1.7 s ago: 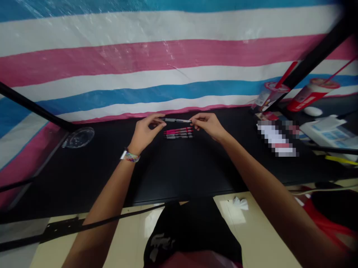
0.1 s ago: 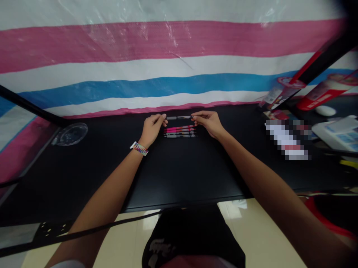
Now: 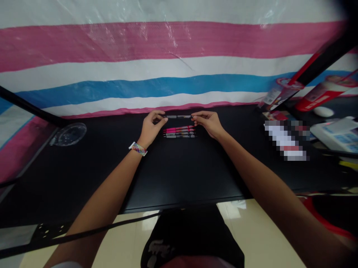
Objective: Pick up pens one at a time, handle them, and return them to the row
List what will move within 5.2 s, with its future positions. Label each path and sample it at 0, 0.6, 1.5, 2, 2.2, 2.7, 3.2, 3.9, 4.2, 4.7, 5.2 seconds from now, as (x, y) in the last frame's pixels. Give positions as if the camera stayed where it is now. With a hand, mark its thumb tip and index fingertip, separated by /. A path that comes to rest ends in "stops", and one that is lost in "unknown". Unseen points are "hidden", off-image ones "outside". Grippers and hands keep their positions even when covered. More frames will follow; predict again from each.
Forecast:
left hand: (166, 116)/(166, 119) (162, 115)/(163, 118) (167, 119)/(168, 124) (170, 121)/(167, 109) (167, 117)/(166, 108) (169, 120)/(170, 122) (167, 118)/(168, 118) stops
right hand: (192, 118)/(192, 116) (193, 117)/(194, 114) (193, 119)/(194, 116) (193, 118)/(193, 115) (193, 118)/(193, 115) (193, 119)/(192, 116) (199, 113)/(191, 111) (197, 115)/(191, 111) (198, 114)/(192, 111) (198, 114)/(192, 112) (199, 111)/(192, 110)

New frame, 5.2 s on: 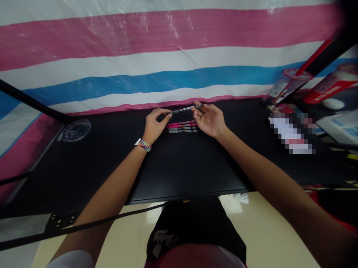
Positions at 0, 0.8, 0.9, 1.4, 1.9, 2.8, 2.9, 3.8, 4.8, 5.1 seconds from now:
grey and black pen: (182, 110) (182, 121) (182, 121) (184, 121) (183, 133) stops
grey and black pen: (182, 131) (182, 131) (182, 131) (183, 132) (185, 147) (185, 125) (183, 117) stops
grey and black pen: (182, 129) (182, 129) (182, 129) (183, 130) (185, 144) stops
pink pen: (182, 124) (182, 124) (182, 124) (183, 124) (184, 138) stops
pink pen: (182, 126) (182, 126) (182, 126) (183, 127) (184, 141) stops
left hand: (170, 115)/(172, 113) (170, 121)/(172, 122) (170, 121)/(172, 122) (175, 113)/(177, 112) (172, 129)/(176, 128) (179, 124)/(180, 126) (176, 117)/(178, 117) (177, 120)/(178, 116) (175, 122)/(179, 118) (174, 119)/(174, 127)
right hand: (202, 105)/(194, 104) (195, 119)/(190, 120) (195, 119)/(190, 120) (194, 118)/(189, 108) (195, 133)/(188, 124) (192, 125)/(193, 121) (189, 115)/(193, 111) (192, 114)/(195, 113) (192, 114)/(191, 114) (191, 115)/(191, 114)

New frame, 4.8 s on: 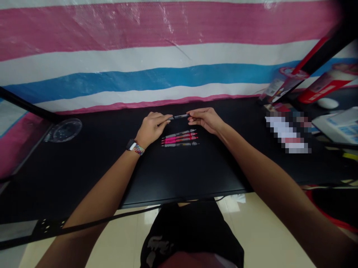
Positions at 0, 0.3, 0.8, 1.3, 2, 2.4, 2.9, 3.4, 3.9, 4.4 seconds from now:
grey and black pen: (180, 117) (178, 117) (176, 113) stops
left hand: (170, 121)/(174, 117) (170, 118)/(170, 126) (166, 113)/(165, 117) (166, 115)/(162, 113) (161, 111)/(162, 113) (168, 116)/(166, 111) (162, 111)/(164, 105) (166, 115)/(167, 117) (165, 115)/(167, 113) (167, 115)/(167, 113)
right hand: (188, 113)/(187, 113) (187, 114)/(187, 113) (188, 113)/(187, 111) (188, 112)/(188, 110) (193, 110)/(192, 108) (188, 113)/(188, 111) (189, 112)/(188, 110) (189, 113)/(188, 111) (196, 107)/(185, 107) (195, 109)/(188, 105)

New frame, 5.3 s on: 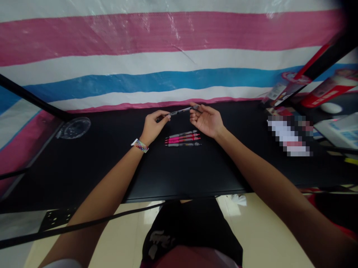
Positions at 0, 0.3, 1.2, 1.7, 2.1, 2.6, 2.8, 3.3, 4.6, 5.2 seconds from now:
grey and black pen: (180, 112) (179, 113) (182, 114) (181, 114) (181, 115) (182, 125) (183, 131) stops
grey and black pen: (183, 144) (183, 144) (183, 144) (183, 144) (183, 144) (183, 144) (183, 144) (183, 144) (182, 123) (181, 118)
left hand: (171, 116)/(171, 116) (171, 115)/(169, 121) (173, 117)/(173, 118) (172, 117)/(173, 118) (173, 121)/(173, 119) (176, 126)/(176, 127) (177, 131)/(177, 131) (176, 129)/(177, 133) (180, 124)/(180, 124) (174, 116)/(171, 121)
right hand: (198, 105)/(191, 105) (191, 109)/(190, 108) (198, 105)/(192, 107) (198, 106)/(191, 107) (191, 109)/(190, 110) (190, 125)/(188, 124) (191, 129)/(189, 130) (192, 130)/(190, 130) (184, 125)/(183, 123) (190, 118)/(191, 114)

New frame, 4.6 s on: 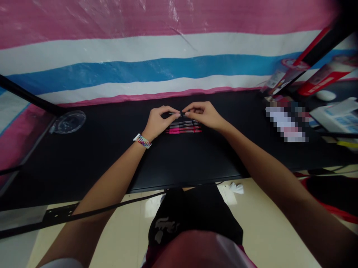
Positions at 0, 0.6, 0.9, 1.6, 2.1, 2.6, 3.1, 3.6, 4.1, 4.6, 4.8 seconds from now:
grey and black pen: (182, 113) (181, 108) (180, 106) (181, 104) (179, 102) (180, 106) (179, 105) (179, 104) (182, 106) (181, 102) (181, 103)
left hand: (180, 115)/(179, 114) (173, 106)/(171, 112) (172, 103)/(170, 111) (169, 102)/(169, 110) (165, 100)/(164, 111) (168, 102)/(167, 113) (165, 100)/(168, 98) (172, 110)/(168, 99) (171, 107)/(172, 108) (171, 107)/(172, 105) (171, 107)/(172, 105)
right hand: (184, 115)/(183, 114) (190, 108)/(190, 104) (189, 105)/(190, 104) (191, 103)/(192, 102) (195, 101)/(195, 99) (193, 103)/(194, 102) (192, 104)/(191, 102) (191, 105)/(191, 102) (192, 105)/(192, 103) (198, 100)/(192, 97) (198, 98)/(191, 98)

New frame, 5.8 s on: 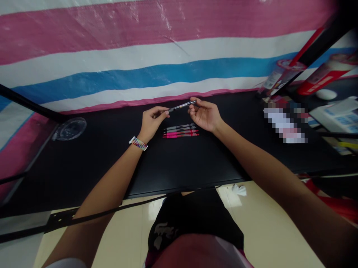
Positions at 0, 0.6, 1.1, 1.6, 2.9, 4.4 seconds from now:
grey and black pen: (178, 107) (179, 107) (176, 113) (179, 122) (171, 125) (171, 125)
pink pen: (181, 136) (181, 136) (181, 136) (181, 136) (179, 140) (176, 112)
left hand: (170, 111)/(170, 111) (169, 111)/(169, 111) (167, 114)/(167, 114) (172, 121)/(172, 123) (172, 120)/(174, 121) (166, 111)/(166, 118)
right hand: (194, 98)/(190, 102) (193, 101)/(191, 101) (184, 111)/(185, 110) (188, 121)/(184, 120) (173, 142)/(173, 141) (185, 111)/(186, 109)

